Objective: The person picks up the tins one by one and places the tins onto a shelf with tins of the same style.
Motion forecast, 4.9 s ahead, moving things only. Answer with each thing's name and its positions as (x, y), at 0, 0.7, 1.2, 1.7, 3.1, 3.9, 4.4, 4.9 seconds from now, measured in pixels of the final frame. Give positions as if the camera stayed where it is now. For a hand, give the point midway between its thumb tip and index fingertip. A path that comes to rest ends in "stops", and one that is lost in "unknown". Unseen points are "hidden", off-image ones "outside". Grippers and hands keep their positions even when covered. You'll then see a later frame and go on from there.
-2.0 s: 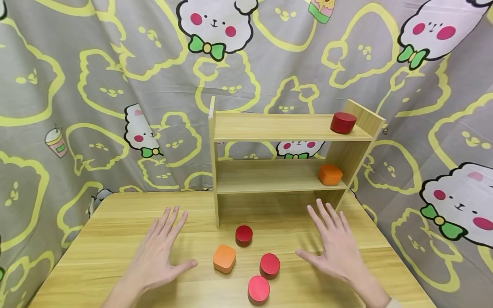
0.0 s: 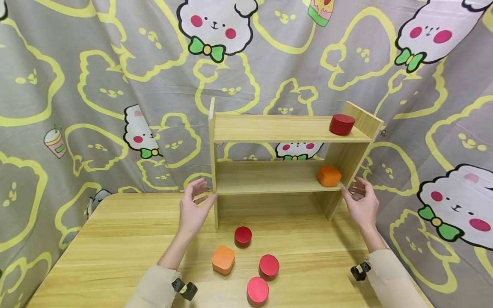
wooden shelf: (283, 167) (283, 167) (282, 168) (282, 168) (267, 169) (256, 169) (248, 169) (241, 168)
left hand: (210, 188) (215, 186) (215, 187) (214, 187) (195, 189) (184, 189) (178, 190) (170, 190)
right hand: (352, 184) (352, 182) (352, 182) (351, 183) (337, 186) (325, 186) (319, 185) (313, 187)

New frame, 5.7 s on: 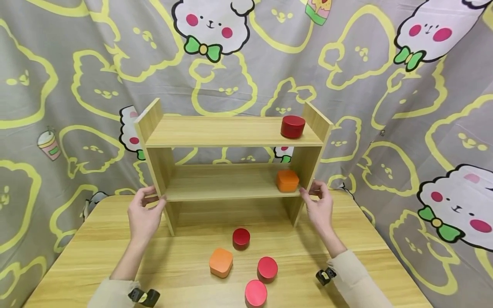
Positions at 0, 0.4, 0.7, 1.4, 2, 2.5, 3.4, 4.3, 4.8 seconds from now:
orange square tin: (221, 263) (221, 263) (221, 263) (221, 263) (221, 263) (221, 263) (221, 262) (223, 261) (228, 251)
left hand: (160, 193) (153, 198) (161, 208) (194, 229) (212, 248) (222, 260) (224, 263) (224, 263) (229, 255)

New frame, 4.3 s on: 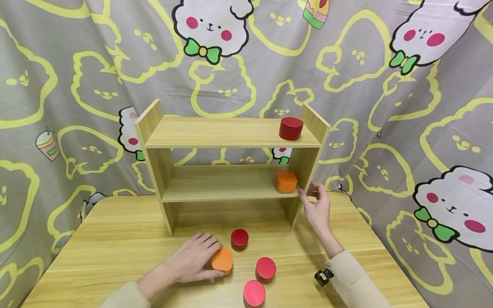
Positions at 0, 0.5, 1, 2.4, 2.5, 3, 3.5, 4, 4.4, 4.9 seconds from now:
orange square tin: (222, 261) (227, 252) (236, 237) (252, 196) (253, 194) (258, 188) (261, 186) (262, 186) (263, 184) (262, 182)
left hand: (223, 264) (227, 255) (236, 240) (252, 199) (253, 197) (259, 190) (261, 188) (261, 188) (262, 186) (263, 182)

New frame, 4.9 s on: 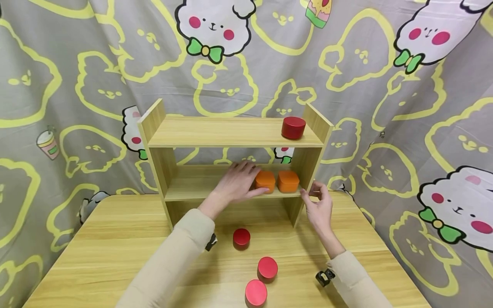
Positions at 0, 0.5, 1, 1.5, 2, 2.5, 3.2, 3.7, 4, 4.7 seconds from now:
left hand: (265, 182) (256, 186) (249, 201) (246, 222) (245, 236) (244, 244) (246, 244) (244, 243) (243, 244) (240, 247)

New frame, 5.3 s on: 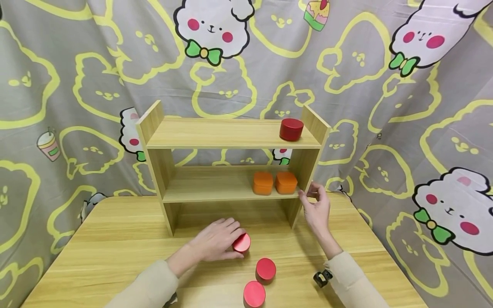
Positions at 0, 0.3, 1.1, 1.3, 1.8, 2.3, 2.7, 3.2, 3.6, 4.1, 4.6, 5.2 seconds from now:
red round tin: (241, 243) (244, 242) (253, 235) (255, 231) (262, 208) (261, 174) (258, 151) (262, 142) (263, 139) (266, 136) (268, 132) (269, 131)
left hand: (244, 247) (247, 246) (257, 238) (258, 234) (267, 210) (265, 175) (263, 154) (266, 143) (267, 139) (268, 137) (273, 131) (274, 129)

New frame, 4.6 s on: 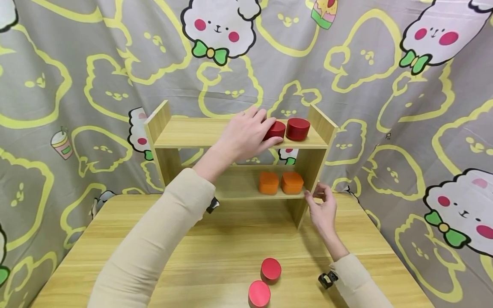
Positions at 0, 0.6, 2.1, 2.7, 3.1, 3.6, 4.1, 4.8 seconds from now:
left hand: (278, 131) (279, 128) (272, 162) (267, 200) (259, 221) (260, 248) (262, 269) (259, 290)

